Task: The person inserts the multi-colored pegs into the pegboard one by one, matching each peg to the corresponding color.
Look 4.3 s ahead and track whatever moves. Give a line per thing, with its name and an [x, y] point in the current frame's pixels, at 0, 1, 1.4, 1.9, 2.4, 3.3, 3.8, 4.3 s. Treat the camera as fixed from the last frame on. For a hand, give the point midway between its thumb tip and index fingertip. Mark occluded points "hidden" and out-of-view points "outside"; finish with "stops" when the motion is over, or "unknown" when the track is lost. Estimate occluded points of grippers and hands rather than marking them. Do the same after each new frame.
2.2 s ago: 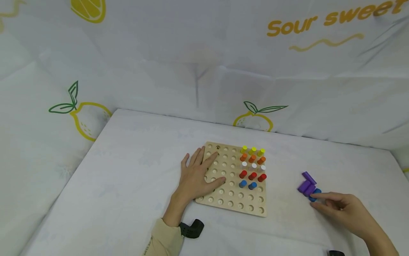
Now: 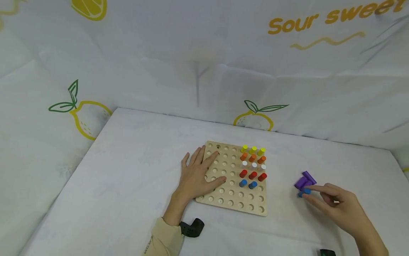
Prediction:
blue peg: [304, 192] [272, 187] [265, 188] stops
right hand: [313, 198] [279, 191] [272, 191] [268, 191] [268, 190] [315, 173] [314, 175] [313, 177]

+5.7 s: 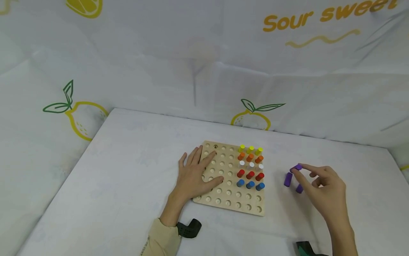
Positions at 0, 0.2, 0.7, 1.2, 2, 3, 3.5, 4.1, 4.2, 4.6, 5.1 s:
purple peg: [296, 169] [288, 169] [269, 173] [247, 185] [240, 193] stops
right hand: [302, 171] [295, 171] [275, 177] [253, 190] [245, 197] [246, 196] [268, 183] [294, 176] [295, 177] [294, 180] [288, 181]

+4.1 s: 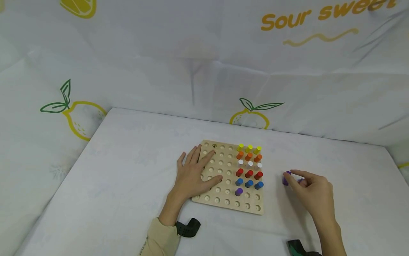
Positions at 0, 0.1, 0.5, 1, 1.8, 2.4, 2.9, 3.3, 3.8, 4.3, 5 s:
purple peg: [286, 178] [286, 178] [286, 177] [286, 178] [286, 177] [278, 173] [272, 176] [255, 187] [249, 194] stops
right hand: [293, 175] [294, 176] [292, 179] [287, 180] [285, 178] [282, 176] [276, 180] [261, 191] [254, 199] stops

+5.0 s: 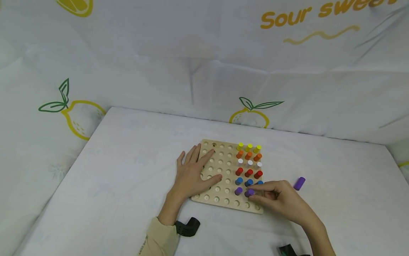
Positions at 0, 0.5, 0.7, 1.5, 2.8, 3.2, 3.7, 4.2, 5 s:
purple peg: [299, 183] [299, 183] [299, 183] [299, 183] [298, 183] [301, 183] [300, 183] [288, 179] [277, 182]
right hand: [253, 198] [253, 197] [254, 196] [294, 176] [304, 182] [302, 184] [301, 184] [295, 182] [283, 185]

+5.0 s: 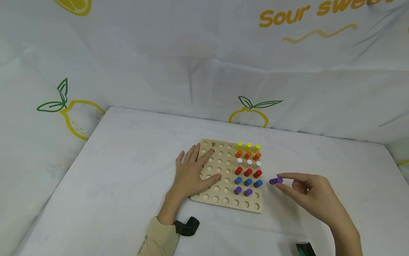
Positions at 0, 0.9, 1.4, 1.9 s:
purple peg: [276, 181] [260, 194] stops
right hand: [283, 184] [267, 198] [265, 199] [263, 199]

